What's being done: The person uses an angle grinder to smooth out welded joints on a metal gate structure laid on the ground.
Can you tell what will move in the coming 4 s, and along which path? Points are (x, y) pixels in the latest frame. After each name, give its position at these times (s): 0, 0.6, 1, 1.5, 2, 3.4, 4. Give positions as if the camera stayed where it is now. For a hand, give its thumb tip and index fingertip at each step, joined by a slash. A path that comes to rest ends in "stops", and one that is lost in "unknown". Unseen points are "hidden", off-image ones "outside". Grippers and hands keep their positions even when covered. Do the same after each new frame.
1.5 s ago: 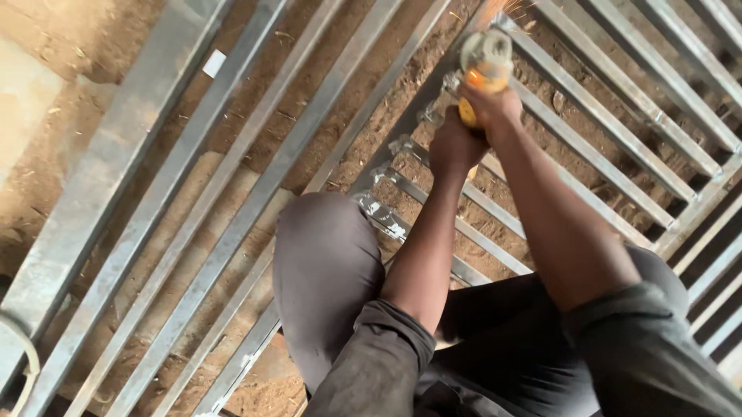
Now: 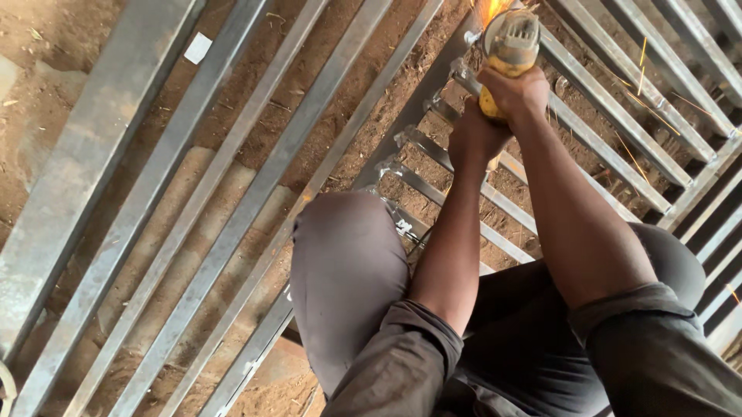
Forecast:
yellow angle grinder: (507, 64) (499, 62) (493, 68) (495, 71) (488, 69) (496, 58) (484, 65)
left hand: (523, 125)/(481, 107) (514, 119)/(473, 105) (504, 128)/(466, 109) (509, 129)/(472, 113) (510, 124)/(469, 109) (510, 123)/(471, 105) (508, 118)/(467, 104)
right hand: (484, 72)/(500, 70) (476, 72)/(489, 72) (469, 76)/(487, 73) (471, 80)/(495, 80) (467, 81)/(484, 74) (468, 73)/(496, 70) (464, 75)/(496, 70)

